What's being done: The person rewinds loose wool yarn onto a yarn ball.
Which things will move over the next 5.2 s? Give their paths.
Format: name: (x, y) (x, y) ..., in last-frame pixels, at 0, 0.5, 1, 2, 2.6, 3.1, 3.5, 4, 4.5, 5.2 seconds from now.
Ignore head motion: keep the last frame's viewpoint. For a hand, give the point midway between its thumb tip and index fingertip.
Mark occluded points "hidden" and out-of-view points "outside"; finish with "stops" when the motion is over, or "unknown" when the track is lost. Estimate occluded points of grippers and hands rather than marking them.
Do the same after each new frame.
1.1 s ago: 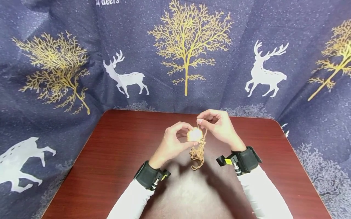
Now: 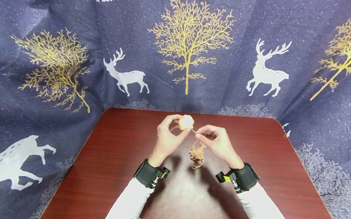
yellow wool yarn ball with loose strand: (186, 122) (196, 143) (190, 128) (187, 132) (196, 129) (193, 108) (193, 125) (196, 136) (185, 114) (192, 145)
left hand: (186, 124) (197, 144) (189, 131) (187, 134) (194, 132) (191, 110) (192, 126) (194, 136) (184, 116) (192, 146)
right hand: (196, 135) (200, 127) (196, 131) (200, 127) (194, 123) (199, 130) (201, 122) (194, 119) (193, 130) (208, 117)

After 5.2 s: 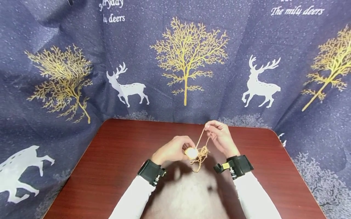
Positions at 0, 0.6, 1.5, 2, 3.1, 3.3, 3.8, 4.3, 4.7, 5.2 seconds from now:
yellow wool yarn ball with loose strand: (191, 153) (195, 136) (175, 124) (193, 153) (178, 118) (169, 115) (160, 113) (184, 121) (185, 120) (183, 121)
left hand: (192, 154) (192, 138) (175, 125) (192, 154) (176, 120) (168, 118) (160, 115) (182, 123) stops
right hand: (206, 126) (201, 130) (206, 144) (218, 127) (203, 147) (217, 154) (258, 167) (201, 137) (189, 131) (192, 136)

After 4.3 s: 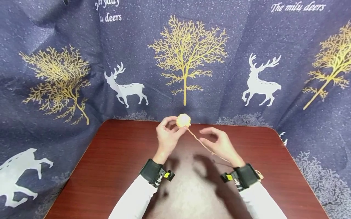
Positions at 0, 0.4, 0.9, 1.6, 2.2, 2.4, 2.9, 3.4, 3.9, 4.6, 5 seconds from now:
yellow wool yarn ball with loose strand: (184, 121) (185, 120) (182, 121) (197, 146) (182, 117) (182, 121) (196, 151) (199, 139) (188, 126) (196, 154) (195, 144)
left hand: (181, 123) (183, 122) (182, 123) (194, 147) (180, 120) (181, 123) (197, 153) (195, 141) (187, 128) (194, 155) (192, 146)
right hand: (201, 137) (189, 131) (192, 136) (195, 129) (194, 139) (196, 145) (202, 133) (198, 136) (195, 144) (201, 131) (199, 132)

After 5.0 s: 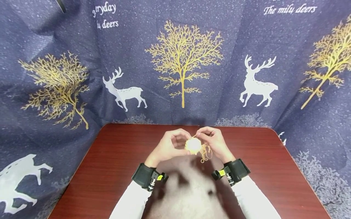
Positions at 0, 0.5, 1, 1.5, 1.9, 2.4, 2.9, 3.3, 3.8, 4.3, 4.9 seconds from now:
yellow wool yarn ball with loose strand: (193, 145) (181, 125) (189, 143) (197, 155) (189, 131) (183, 128) (193, 150) (194, 146) (185, 131) stops
left hand: (190, 148) (179, 128) (187, 145) (193, 155) (185, 133) (182, 131) (191, 152) (190, 148) (182, 134) (182, 129) (182, 128)
right hand: (197, 134) (194, 147) (197, 142) (201, 131) (197, 141) (194, 148) (202, 133) (200, 130) (189, 146) stops

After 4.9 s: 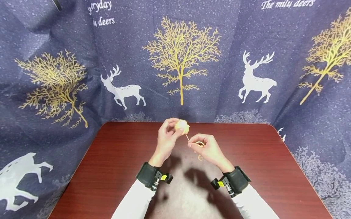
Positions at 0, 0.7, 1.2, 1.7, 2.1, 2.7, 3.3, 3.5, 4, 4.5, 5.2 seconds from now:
yellow wool yarn ball with loose strand: (182, 127) (187, 138) (191, 142) (187, 131) (182, 124) (190, 148) (184, 130) (177, 122) (181, 132) (186, 142) (187, 159)
left hand: (180, 126) (188, 138) (190, 142) (183, 130) (180, 127) (191, 149) (181, 130) (173, 123) (181, 133) (185, 144) (187, 159)
right hand: (188, 145) (194, 136) (194, 130) (192, 135) (189, 142) (199, 131) (194, 136) (193, 141) (194, 147) (202, 131) (206, 122)

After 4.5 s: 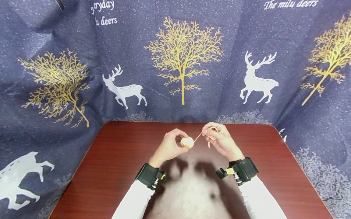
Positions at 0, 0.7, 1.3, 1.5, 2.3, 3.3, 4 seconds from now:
yellow wool yarn ball with loose strand: (188, 142) (189, 159) (181, 125) (172, 121) (168, 120) (182, 123) (187, 135)
left hand: (187, 144) (188, 159) (177, 127) (169, 122) (164, 121) (178, 124) (186, 136)
right hand: (204, 131) (208, 122) (197, 140) (205, 146) unknown

